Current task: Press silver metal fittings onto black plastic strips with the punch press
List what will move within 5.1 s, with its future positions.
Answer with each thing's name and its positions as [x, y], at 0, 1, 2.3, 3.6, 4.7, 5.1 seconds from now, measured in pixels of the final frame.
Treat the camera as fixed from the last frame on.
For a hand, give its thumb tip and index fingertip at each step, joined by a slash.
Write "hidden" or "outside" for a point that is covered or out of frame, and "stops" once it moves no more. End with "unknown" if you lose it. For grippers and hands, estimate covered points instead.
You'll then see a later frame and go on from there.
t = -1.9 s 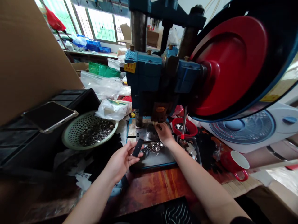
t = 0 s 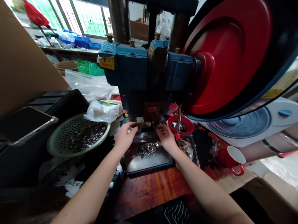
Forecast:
left hand: [136, 129]/[136, 125] [137, 154]/[138, 151] [141, 158]/[143, 154] [155, 163]/[157, 162] [152, 176]/[150, 173] [147, 153]/[148, 147]
right hand: [158, 131]/[157, 128] [164, 157]/[161, 151] [158, 158]/[156, 157] [161, 153]/[160, 154] [160, 166]/[158, 166] [157, 144]/[156, 145]

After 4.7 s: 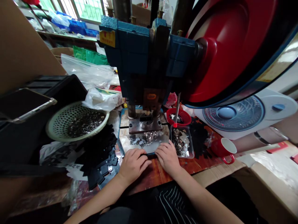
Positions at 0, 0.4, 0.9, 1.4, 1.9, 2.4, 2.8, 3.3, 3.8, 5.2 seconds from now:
left hand: [148, 160]/[147, 158] [144, 141]/[146, 135] [140, 139]/[140, 140] [136, 139]/[141, 134] [135, 136]/[137, 130] [135, 134]/[137, 134] [142, 118]/[143, 117] [141, 122]/[141, 121] [142, 122]/[143, 121] [134, 116]/[134, 114]
right hand: [157, 153]/[154, 152] [155, 132]/[153, 133] [146, 119]/[145, 119] [146, 122]/[144, 119] [145, 123]/[143, 119] [151, 117]/[147, 116] [152, 118]/[147, 116] [148, 122]/[147, 123] [148, 121]/[146, 121] [170, 121]/[164, 120]

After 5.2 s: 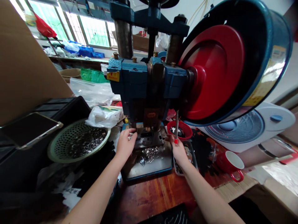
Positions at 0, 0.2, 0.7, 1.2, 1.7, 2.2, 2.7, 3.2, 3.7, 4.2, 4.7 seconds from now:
black plastic strip: hidden hidden hidden hidden hidden hidden [117, 163] [131, 158] [139, 156] [145, 153] [146, 133]
left hand: [136, 133]/[135, 131] [130, 141]/[131, 138] [111, 165]/[112, 161] [104, 175]/[105, 170] [110, 170]/[108, 168] [111, 168]/[107, 165] [112, 157]/[116, 152] [126, 153]/[130, 147] [135, 155]/[135, 153] [140, 155]/[140, 151] [144, 134]/[143, 132]
right hand: [171, 136]/[165, 135] [178, 139]/[170, 140] [164, 136]/[161, 136] [167, 129]/[167, 130] [155, 161]/[153, 161] [154, 145]/[153, 145] [149, 140]/[146, 136] [145, 157]/[142, 154] [145, 160]/[143, 160] [150, 153]/[148, 148] [150, 134]/[149, 132]

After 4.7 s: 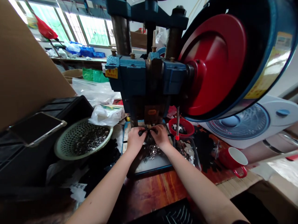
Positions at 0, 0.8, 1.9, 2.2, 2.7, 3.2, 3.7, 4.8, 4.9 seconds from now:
left hand: [146, 131]/[145, 130] [137, 137]/[138, 135] [144, 153]/[143, 152] [148, 156]/[147, 154] [147, 157]/[147, 151] [146, 157]/[146, 154] [146, 156]/[146, 155] [141, 133]/[142, 131] [142, 131]/[143, 130]
right hand: [152, 131]/[151, 129] [159, 136]/[157, 133] [166, 161]/[162, 155] [164, 164]/[161, 158] [165, 167]/[162, 165] [164, 166]/[162, 165] [160, 145]/[158, 145] [147, 137]/[147, 132] [148, 136]/[147, 132]

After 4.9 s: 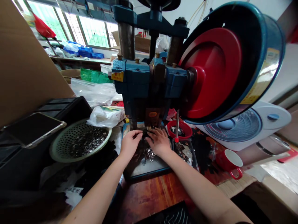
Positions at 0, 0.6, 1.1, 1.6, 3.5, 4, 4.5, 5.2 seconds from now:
left hand: [142, 133]/[143, 133] [145, 132]/[146, 132] [144, 133]/[145, 130] [134, 148]/[135, 146] [152, 203]/[153, 204] [152, 203]/[154, 205] [151, 204]/[153, 205] [115, 190]/[117, 187]
right hand: [147, 138]/[147, 134] [151, 137]/[149, 133] [150, 137]/[148, 134] [180, 141]/[172, 141] unknown

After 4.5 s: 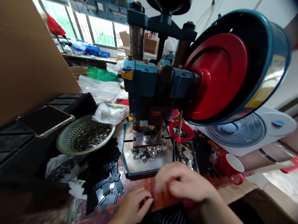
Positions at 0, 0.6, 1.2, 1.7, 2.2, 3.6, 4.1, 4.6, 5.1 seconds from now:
black plastic strip: hidden hidden hidden hidden [131, 162] [139, 179] [140, 180] [142, 182] [142, 178]
left hand: [150, 200]/[152, 202] [116, 185]/[118, 182] [112, 168]/[111, 165] [113, 165]/[113, 164] [126, 157]/[123, 155] [141, 183]/[140, 172] [141, 184]/[141, 173] [140, 181]/[140, 172] [139, 178]/[139, 173]
right hand: [165, 165]/[161, 160] [154, 131]/[154, 131] [157, 131]/[158, 132] [177, 136]/[176, 134] [145, 167]/[142, 163] [144, 183]/[140, 176] [145, 182]/[141, 177] [158, 172]/[156, 166] [155, 159]/[155, 160]

